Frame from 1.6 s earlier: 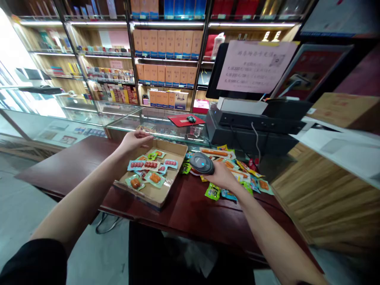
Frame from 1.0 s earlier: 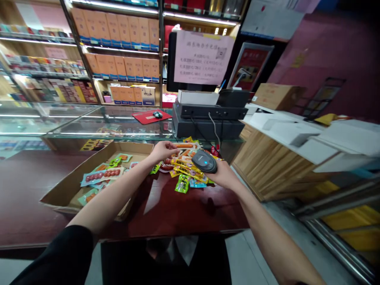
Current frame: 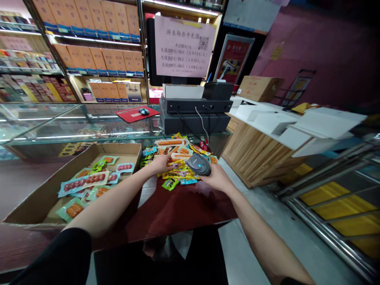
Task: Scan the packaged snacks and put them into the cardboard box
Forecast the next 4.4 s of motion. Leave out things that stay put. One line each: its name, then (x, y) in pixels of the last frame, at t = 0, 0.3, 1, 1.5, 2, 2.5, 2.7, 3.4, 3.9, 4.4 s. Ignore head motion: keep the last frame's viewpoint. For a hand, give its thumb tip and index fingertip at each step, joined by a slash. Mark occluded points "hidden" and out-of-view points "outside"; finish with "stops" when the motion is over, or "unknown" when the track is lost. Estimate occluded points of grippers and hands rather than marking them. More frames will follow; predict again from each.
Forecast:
gray handheld barcode scanner: (199, 165) (195, 162) (190, 158) (191, 159) (182, 155) (164, 155) (183, 155) (204, 164) (197, 160) (196, 158)
long yellow sausage packet: (176, 165) (167, 162) (168, 163) (169, 161) (133, 144) (87, 171) stops
long yellow sausage packet: (179, 172) (179, 172) (179, 172) (179, 172) (179, 172) (179, 172) (179, 172) (186, 173) (171, 158) (171, 160)
left hand: (171, 169)/(171, 164) (168, 167)/(164, 166) (172, 168)/(168, 164) (171, 167)/(167, 163) (132, 151)/(128, 148) (102, 154)/(101, 152) (146, 156)/(144, 154) (179, 178)/(181, 173) (176, 161)/(173, 157) (176, 163)/(174, 157)
right hand: (199, 175)/(198, 169) (193, 172)/(192, 166) (187, 167)/(187, 161) (187, 168)/(187, 163) (178, 166)/(178, 158) (162, 167)/(161, 159) (180, 166)/(180, 159) (202, 173)/(203, 168) (195, 170)/(194, 164) (193, 167)/(193, 162)

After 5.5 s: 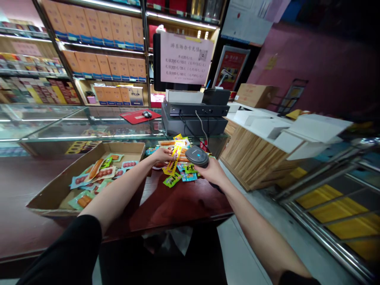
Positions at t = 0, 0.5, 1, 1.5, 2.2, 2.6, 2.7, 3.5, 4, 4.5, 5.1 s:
gray handheld barcode scanner: (197, 157) (173, 151) (180, 151) (214, 158) (210, 160) (207, 156) (206, 154) (203, 154) (189, 150) (155, 150) (200, 151)
long yellow sausage packet: (175, 158) (115, 146) (108, 156) (103, 165) stops
long yellow sausage packet: hidden hidden hidden (189, 159) (184, 160) (178, 157) (180, 156) (182, 157) (154, 147) (119, 164) (119, 164)
left hand: (179, 160)/(176, 157) (118, 146)/(116, 142) (137, 148)/(136, 145) (185, 161)/(184, 156) (180, 166)/(180, 159) (181, 158)/(181, 155) (183, 157)/(183, 155) (182, 159)/(184, 158) (154, 148)/(155, 147) (100, 148)/(103, 145) (178, 155)/(177, 153)
right hand: (195, 166)/(193, 160) (170, 161)/(170, 155) (177, 161)/(176, 155) (212, 166)/(211, 162) (208, 168)/(208, 165) (204, 165)/(204, 161) (203, 164)/(203, 159) (200, 163)/(200, 157) (185, 160)/(184, 154) (153, 161)/(153, 157) (198, 160)/(197, 156)

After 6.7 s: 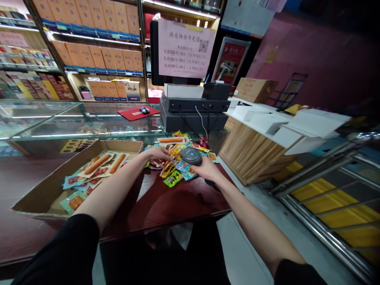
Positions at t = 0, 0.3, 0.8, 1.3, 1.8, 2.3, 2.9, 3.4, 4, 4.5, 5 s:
gray handheld barcode scanner: (191, 156) (192, 156) (193, 155) (155, 154) (180, 154) (212, 162) (207, 166) (193, 170) (183, 169) (183, 170) (144, 156)
long yellow sausage packet: (172, 160) (175, 158) (166, 153) (100, 198) stops
blue snack packet: hidden hidden hidden hidden hidden (183, 166) (184, 167) (168, 159) (165, 159) (165, 156) (93, 155)
left hand: (175, 162)/(173, 160) (175, 162)/(173, 161) (169, 156)/(168, 154) (89, 154)/(91, 155) (142, 155)/(140, 156) (188, 163)/(184, 161) (184, 169)/(186, 159) (171, 160)/(166, 156) (167, 160)/(163, 156) (168, 156)/(162, 153) (88, 156)/(87, 153)
right hand: (189, 165)/(188, 161) (189, 164)/(189, 158) (190, 164)/(189, 160) (154, 165)/(152, 159) (178, 164)/(177, 158) (209, 170)/(209, 168) (205, 174)/(204, 168) (191, 178)/(190, 173) (180, 178)/(181, 175) (180, 179)/(181, 175) (143, 168)/(143, 163)

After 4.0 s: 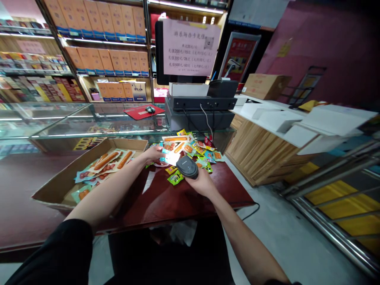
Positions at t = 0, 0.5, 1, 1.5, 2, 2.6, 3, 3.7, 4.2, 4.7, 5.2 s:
gray handheld barcode scanner: (187, 167) (187, 167) (149, 154) (157, 154) (203, 164) (197, 166) (196, 168) (196, 167) (195, 165) (156, 154) (143, 157)
blue snack packet: (169, 157) (169, 154) (105, 151) (79, 188) stops
green snack packet: (176, 177) (176, 177) (176, 177) (176, 177) (176, 177) (176, 179) (178, 161) (179, 157) (179, 154) (117, 156) (93, 184)
left hand: (172, 158)/(167, 154) (172, 154)/(167, 150) (98, 152)/(97, 150) (130, 154)/(128, 153) (189, 168)/(186, 165) (178, 179)/(186, 172) (179, 160)/(176, 156) (179, 156)/(176, 152) (180, 153)/(176, 150) (113, 155)/(110, 152) (110, 153)/(107, 151)
right hand: (184, 175)/(185, 172) (184, 176)/(185, 172) (148, 164)/(148, 160) (158, 166)/(156, 159) (201, 173)/(200, 168) (196, 176)/(196, 169) (195, 177)/(194, 171) (194, 176)/(193, 170) (193, 174)/(191, 167) (155, 165)/(154, 159) (144, 168)/(144, 165)

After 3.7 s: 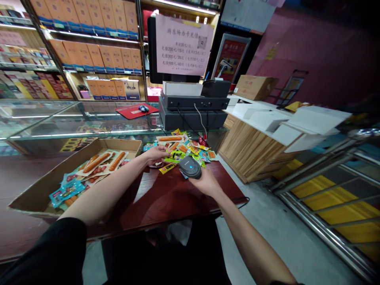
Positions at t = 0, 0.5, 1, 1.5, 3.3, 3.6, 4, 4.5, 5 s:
gray handheld barcode scanner: (191, 167) (190, 165) (149, 154) (136, 159) (177, 158) (172, 157) (173, 157) (161, 152) (119, 153)
green snack packet: (174, 158) (174, 154) (110, 158) (83, 189) stops
green snack packet: hidden hidden hidden hidden (159, 148) (158, 146) (158, 148) (131, 143) (93, 167)
left hand: (174, 156)/(170, 152) (174, 154)/(170, 150) (104, 157)/(100, 153) (99, 155)/(97, 153) (158, 148)/(157, 149) (156, 145)/(155, 146) (156, 146)/(156, 147) (128, 142)/(126, 143) (72, 149)/(76, 148)
right hand: (188, 176)/(187, 170) (187, 174)/(186, 167) (149, 166)/(148, 160) (137, 170)/(138, 167) (177, 168)/(177, 163) (171, 167)/(170, 162) (173, 167)/(171, 163) (160, 163)/(158, 156) (120, 164)/(120, 159)

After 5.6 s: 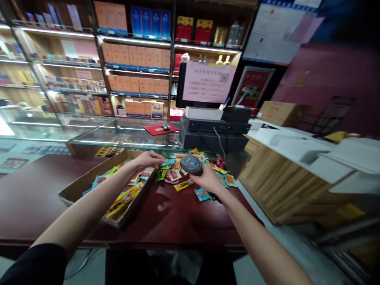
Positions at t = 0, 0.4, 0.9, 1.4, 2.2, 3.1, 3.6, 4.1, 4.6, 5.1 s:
gray handheld barcode scanner: (191, 165) (225, 179) (230, 185) (208, 189) (196, 187) (148, 175) (197, 176) (213, 175) (198, 153) (197, 154)
blue snack packet: (202, 194) (202, 194) (204, 193) (194, 185) (177, 172) (121, 183) stops
small yellow snack packet: (183, 185) (183, 185) (183, 185) (183, 185) (183, 185) (183, 185) (183, 185) (187, 183) (183, 155) (184, 157)
left hand: (167, 161)/(166, 161) (208, 189)/(205, 185) (204, 198)/(203, 191) unknown
right hand: (190, 175)/(188, 169) (222, 188)/(221, 182) (228, 194)/(226, 189) (209, 200)/(207, 194) (196, 198)/(194, 193) (151, 185)/(151, 181) (197, 186)/(197, 183) (213, 185)/(212, 181) (198, 161)/(196, 157) (197, 163)/(194, 159)

